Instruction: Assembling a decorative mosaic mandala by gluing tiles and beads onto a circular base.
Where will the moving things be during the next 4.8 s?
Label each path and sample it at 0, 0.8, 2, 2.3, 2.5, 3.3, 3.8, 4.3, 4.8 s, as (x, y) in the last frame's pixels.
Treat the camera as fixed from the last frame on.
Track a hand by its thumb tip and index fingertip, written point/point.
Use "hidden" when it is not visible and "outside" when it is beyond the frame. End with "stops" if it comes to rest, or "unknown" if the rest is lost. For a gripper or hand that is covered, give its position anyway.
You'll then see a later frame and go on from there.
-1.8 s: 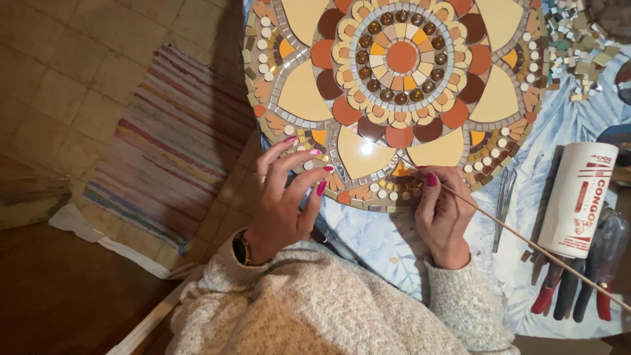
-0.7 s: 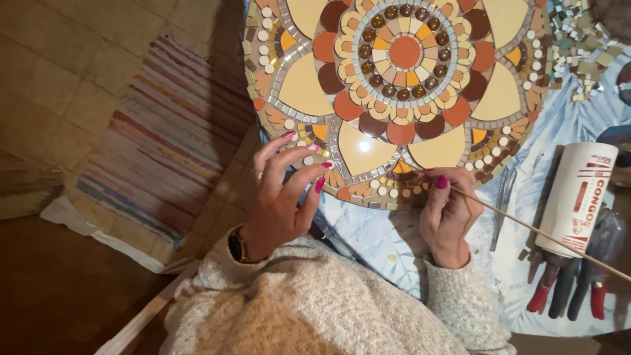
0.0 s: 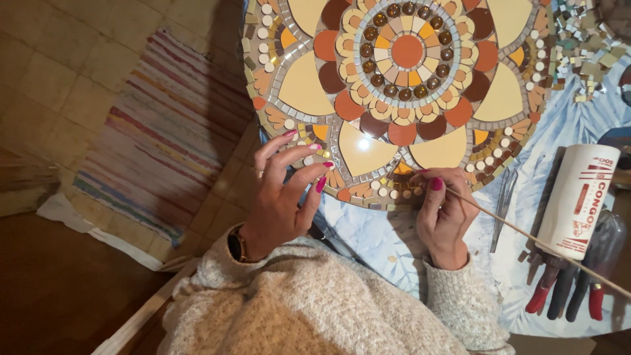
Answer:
long wooden skewer: (523, 233) (518, 233) (519, 231) (519, 231) (535, 232) (523, 247) (519, 245) (517, 245) (530, 243)
left hand: (318, 181)/(327, 165) (317, 180)/(325, 166) (317, 180)/(325, 166) (318, 179)/(326, 165) (315, 177)/(323, 164) (302, 168)/(302, 150) (301, 169)/(303, 151) (303, 169)/(303, 152) (296, 171)/(297, 152)
right hand: (436, 176)/(425, 173) (433, 174)/(425, 170) (434, 175)/(424, 176) (435, 177)/(423, 176) (473, 182)/(458, 177) (445, 189)/(436, 187) (438, 187)/(429, 185) (439, 186)/(430, 184) (477, 198)/(466, 190)

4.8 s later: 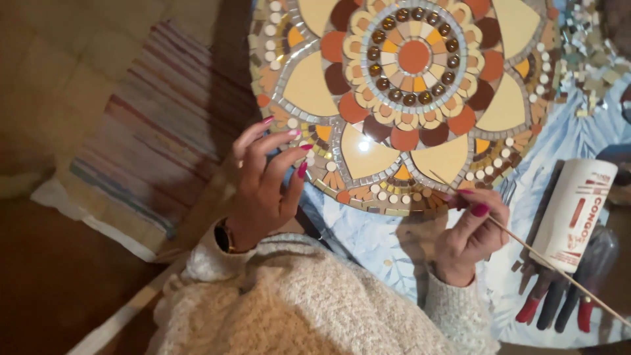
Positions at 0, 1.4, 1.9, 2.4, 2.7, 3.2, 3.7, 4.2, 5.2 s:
long wooden skewer: (530, 249) (518, 273) (522, 267) (522, 266) (522, 265) (523, 265) (522, 266) (551, 240) (500, 278)
left hand: (300, 166)/(303, 147) (293, 160)/(289, 146) (289, 163)/(286, 146) (289, 166)/(287, 147) (289, 168)/(287, 147) (290, 167)/(287, 148) (289, 170)/(290, 150) (325, 216)/(326, 209) (339, 246)/(345, 228)
right hand: (479, 202)/(468, 195) (437, 205)/(430, 203) (439, 203)/(430, 198) (435, 201)/(427, 198) (432, 202)/(427, 198) (434, 201)/(427, 197) (435, 202)/(427, 198) (544, 232)/(509, 229) (439, 220)/(430, 215)

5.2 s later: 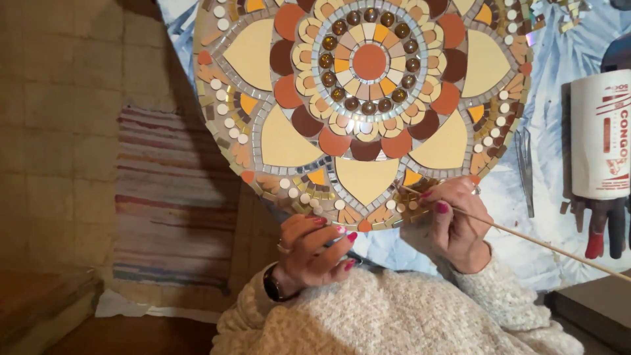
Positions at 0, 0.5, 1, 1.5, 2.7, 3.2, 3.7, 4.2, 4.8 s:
long wooden skewer: (523, 237) (555, 219) (606, 141) (602, 114) (592, 100) (570, 124) (547, 157) (539, 187) (520, 228)
round mosaic mandala board: (370, 61) (370, 61) (370, 61) (362, 55) (359, 30) (360, 32) (359, 45) (352, 54) (352, 54)
left hand: (351, 260)/(351, 240) (261, 223)/(237, 203) (225, 194)/(196, 165) (206, 165)/(179, 136) (201, 127)/(146, 102) (199, 116)/(142, 86) (193, 112)/(138, 84) (136, 185)/(117, 145) (308, 284)/(286, 245)
right hand: (441, 198)/(431, 195) (544, 215)/(521, 211) (593, 129)/(574, 113) (599, 98)/(564, 114) (583, 86)/(563, 88) (567, 103)/(549, 99) (553, 136)/(534, 140) (572, 164)/(538, 172) (535, 201)/(513, 213)

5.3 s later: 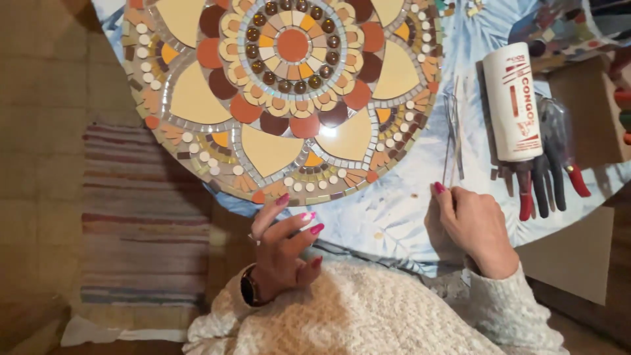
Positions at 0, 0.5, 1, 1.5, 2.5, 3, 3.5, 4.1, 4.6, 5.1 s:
long wooden skewer: (447, 158) (412, 137) stops
metal tweezers: (456, 133) (444, 125) (466, 151) (322, 166) (322, 167) (323, 158) (328, 169) (329, 168) (332, 166) (334, 177)
left hand: (319, 254)/(314, 227) (367, 252)/(372, 241) (361, 249)/(363, 236) (347, 270)/(349, 253) (345, 269)/(346, 257) (343, 266)/(347, 255) (345, 264)/(347, 253) stops
right hand: (439, 189)/(450, 207) (448, 145)/(457, 132) (473, 161)/(468, 153) (345, 190)/(338, 167) (342, 188)/(337, 168) (345, 183)/(342, 163) (349, 192)/(342, 169) (350, 191)/(345, 169) (352, 188)/(348, 169) (353, 196)/(350, 175)

